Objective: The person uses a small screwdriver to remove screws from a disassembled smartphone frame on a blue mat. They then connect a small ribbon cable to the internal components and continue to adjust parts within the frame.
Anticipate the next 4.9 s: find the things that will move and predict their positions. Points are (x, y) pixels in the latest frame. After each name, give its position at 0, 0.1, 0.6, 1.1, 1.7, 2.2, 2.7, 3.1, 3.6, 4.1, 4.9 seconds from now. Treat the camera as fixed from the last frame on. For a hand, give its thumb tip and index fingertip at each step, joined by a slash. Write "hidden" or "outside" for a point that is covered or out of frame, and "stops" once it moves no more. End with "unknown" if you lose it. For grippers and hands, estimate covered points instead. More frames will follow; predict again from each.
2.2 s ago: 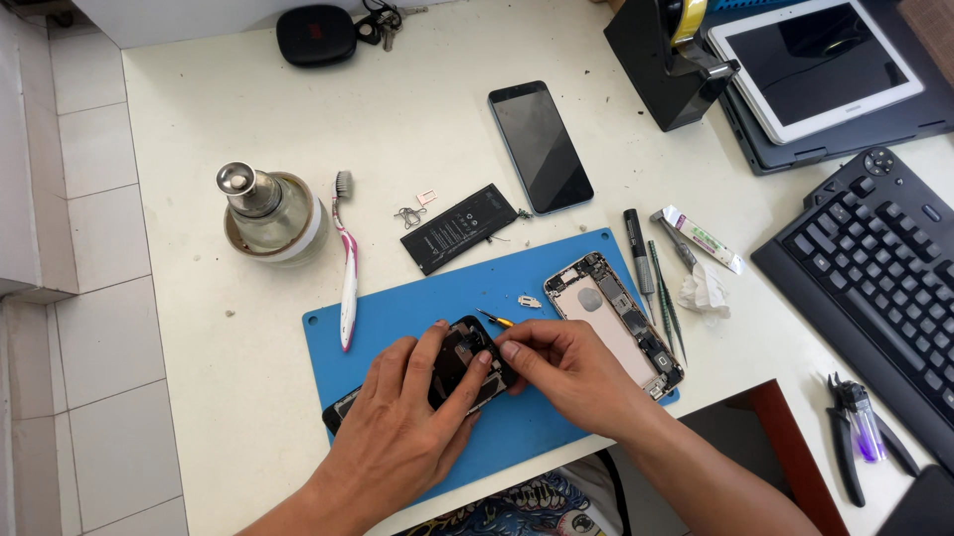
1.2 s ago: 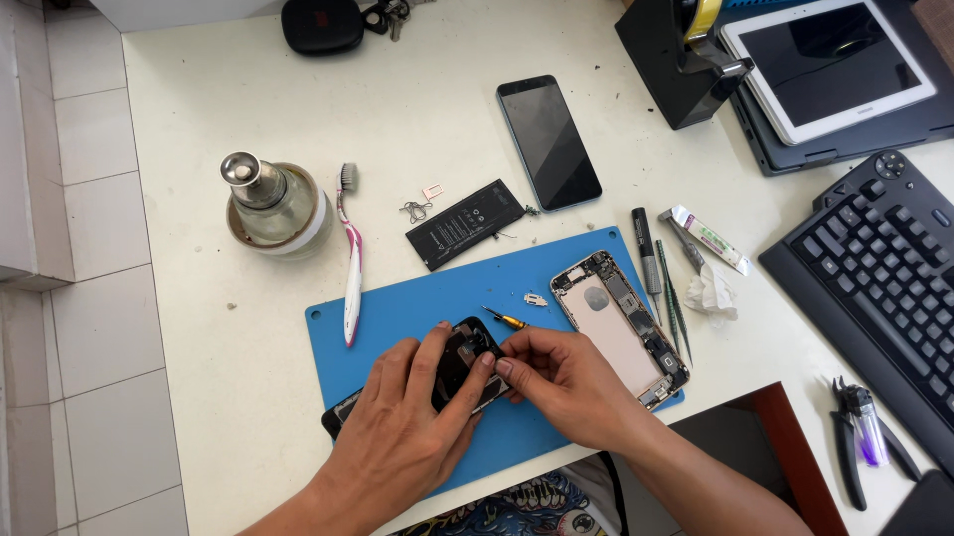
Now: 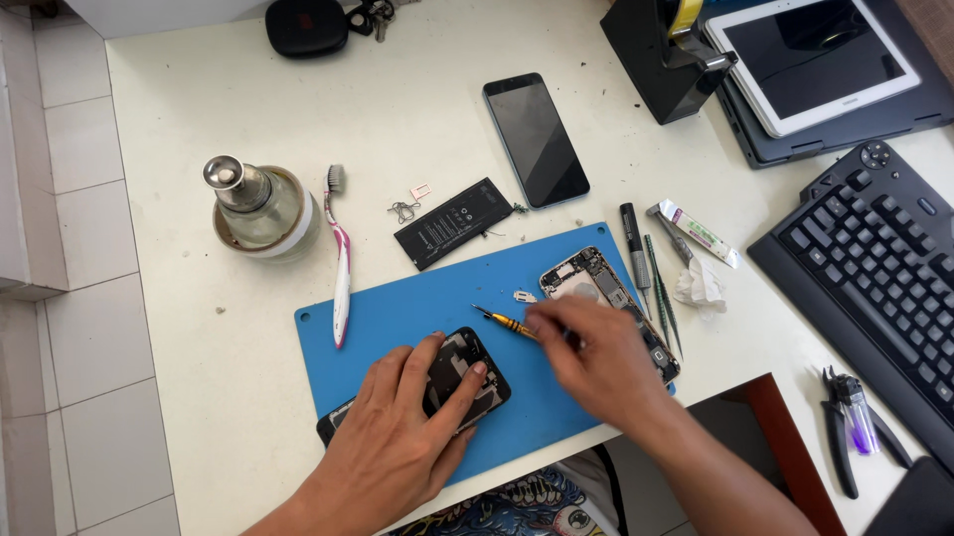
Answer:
black phone screen assembly: (414, 390) (420, 391) (423, 388) (415, 382) (407, 379) (402, 378) stops
small silver metal bracket: (525, 296) (523, 296) (520, 301) (521, 296) (506, 334) (479, 340) (490, 324) (493, 323) (488, 323) (477, 347) (469, 330)
left hand: (470, 427)/(478, 366) (477, 431)/(484, 369) (477, 421)/(486, 363) (469, 411)/(476, 352) (467, 395)/(467, 340) (463, 390)/(464, 334) (463, 389)/(461, 332) stops
right hand: (533, 324)/(520, 311) (534, 305)/(534, 289) (525, 306)/(530, 294) (526, 299)/(526, 290) (511, 339)/(510, 344) (485, 343)/(480, 344) (492, 329)/(492, 336) (498, 327)/(496, 331) (501, 332)/(489, 322) (488, 354)/(478, 325) (480, 335)/(466, 326)

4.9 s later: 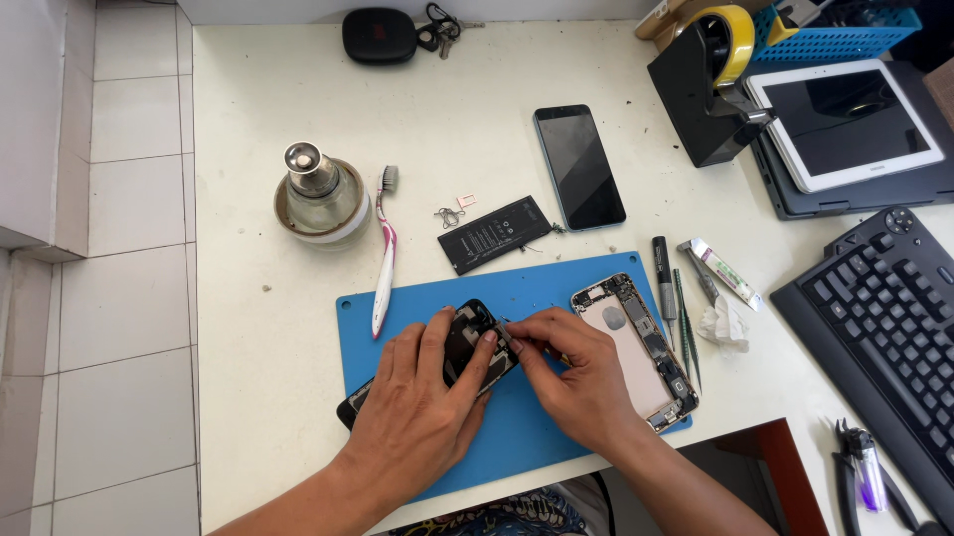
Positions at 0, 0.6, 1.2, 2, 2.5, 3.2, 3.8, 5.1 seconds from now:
black phone screen assembly: (429, 368) (427, 368) (427, 368) (428, 369) (426, 368) (431, 368) (436, 383) (452, 390)
small yellow screwdriver: (566, 326) (566, 326) (566, 326) (566, 326) (566, 326) (566, 326) (566, 326) (610, 317)
left hand: (483, 388)/(492, 330) (486, 389)/(493, 331) (484, 386)/(490, 330) (485, 383)/(482, 333) (490, 381)/(494, 329) (489, 388)/(496, 333) (489, 416)/(501, 358) (510, 433)/(521, 373)
right hand: (514, 340)/(503, 330) (515, 344)/(506, 329) (511, 351)/(502, 336) (504, 357)/(499, 337) (514, 367)/(502, 337) (512, 336)/(495, 334) (573, 306)/(557, 296) (595, 356)/(587, 336)

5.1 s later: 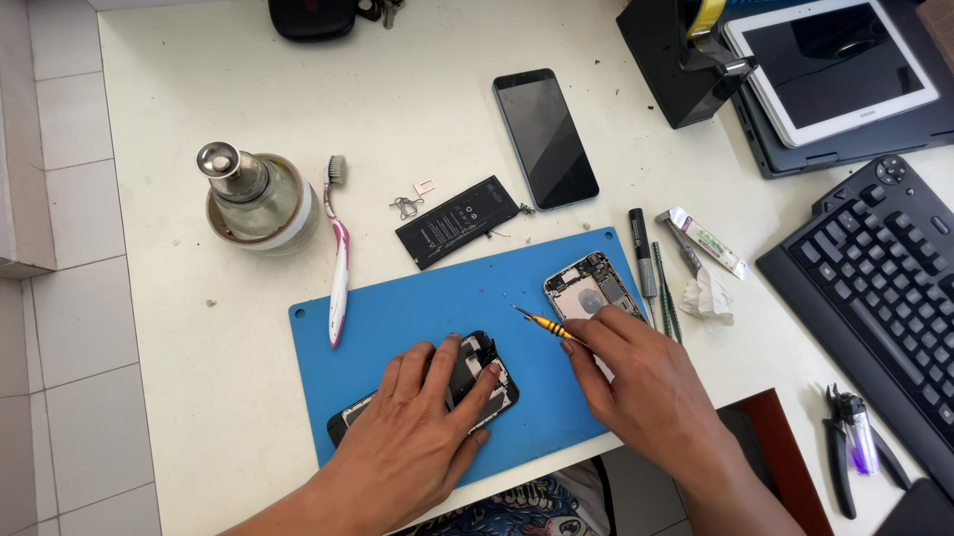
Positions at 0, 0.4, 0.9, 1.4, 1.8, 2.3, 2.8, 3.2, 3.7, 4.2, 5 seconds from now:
small yellow screwdriver: (560, 331) (556, 340) (574, 351) (591, 350) (595, 359) (578, 363) (559, 374) (556, 375) (575, 373) (581, 367) (572, 378)
left hand: (487, 433)/(494, 371) (488, 438)/(493, 371) (503, 443)/(491, 371) (508, 434)/(486, 379) (503, 431)/(486, 380) (499, 421)/(488, 373) (504, 426)/(492, 371) (504, 425)/(493, 372) (507, 429)/(491, 370) (500, 424)/(492, 370) (501, 423)/(491, 369)
right hand: (570, 347)/(562, 326) (560, 351)/(556, 336) (579, 363)/(576, 352) (594, 358)/(592, 348) (599, 370)/(590, 354) (580, 373)/(565, 351) (563, 385)/(551, 369) (560, 386)/(547, 368) (580, 386)/(567, 364) (587, 383)/(570, 361) (575, 394)/(559, 369)

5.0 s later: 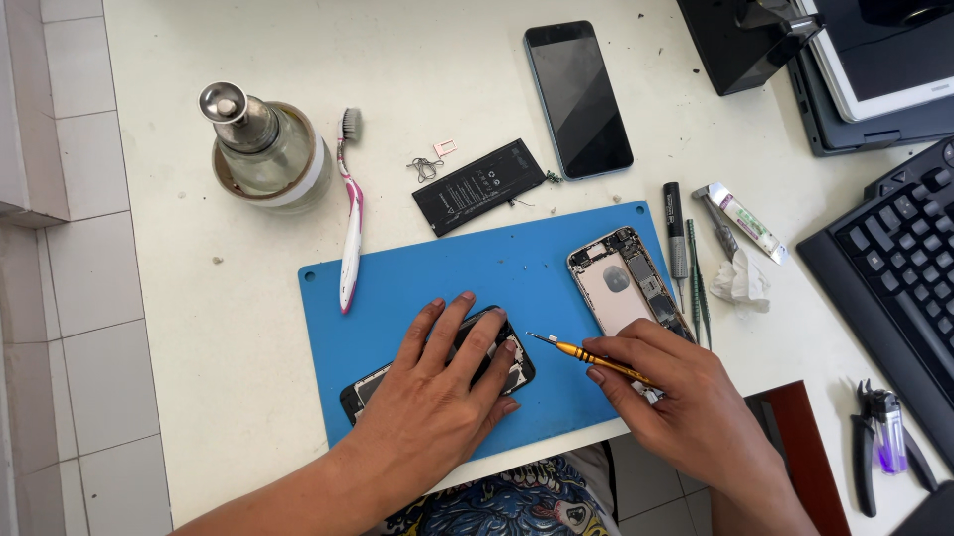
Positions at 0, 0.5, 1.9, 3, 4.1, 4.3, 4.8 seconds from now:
small yellow screwdriver: (595, 359) (589, 366) (590, 372) (594, 366) (562, 324) hidden hidden
right hand: (596, 375)/(581, 348) (590, 379)/(574, 358) (589, 383)/(571, 363) (595, 378)/(577, 358) (574, 337)/(554, 302) (563, 345)/(530, 294) (565, 348)/(525, 286)

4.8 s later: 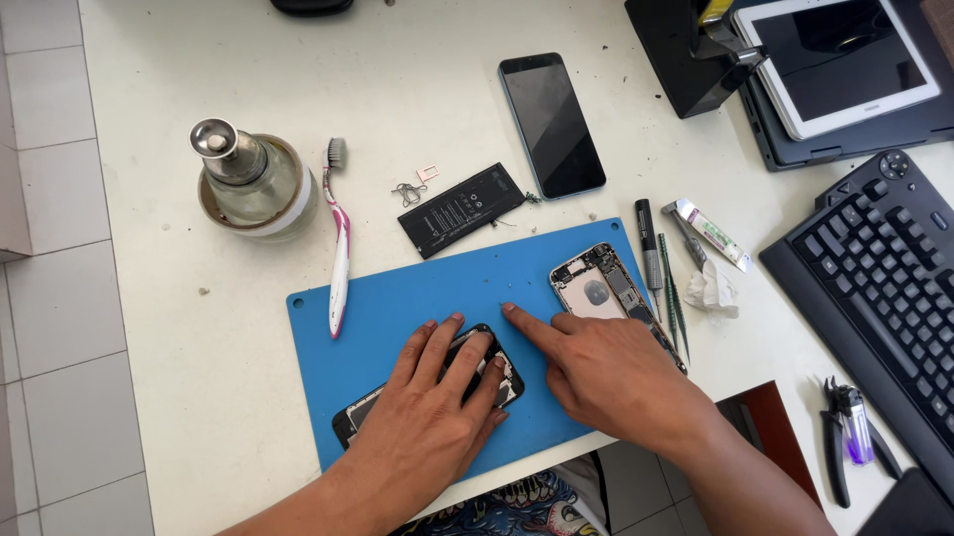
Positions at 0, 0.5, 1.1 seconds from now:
right hand: (550, 362)/(508, 303) (566, 348)/(544, 296) (565, 339)/(541, 285)

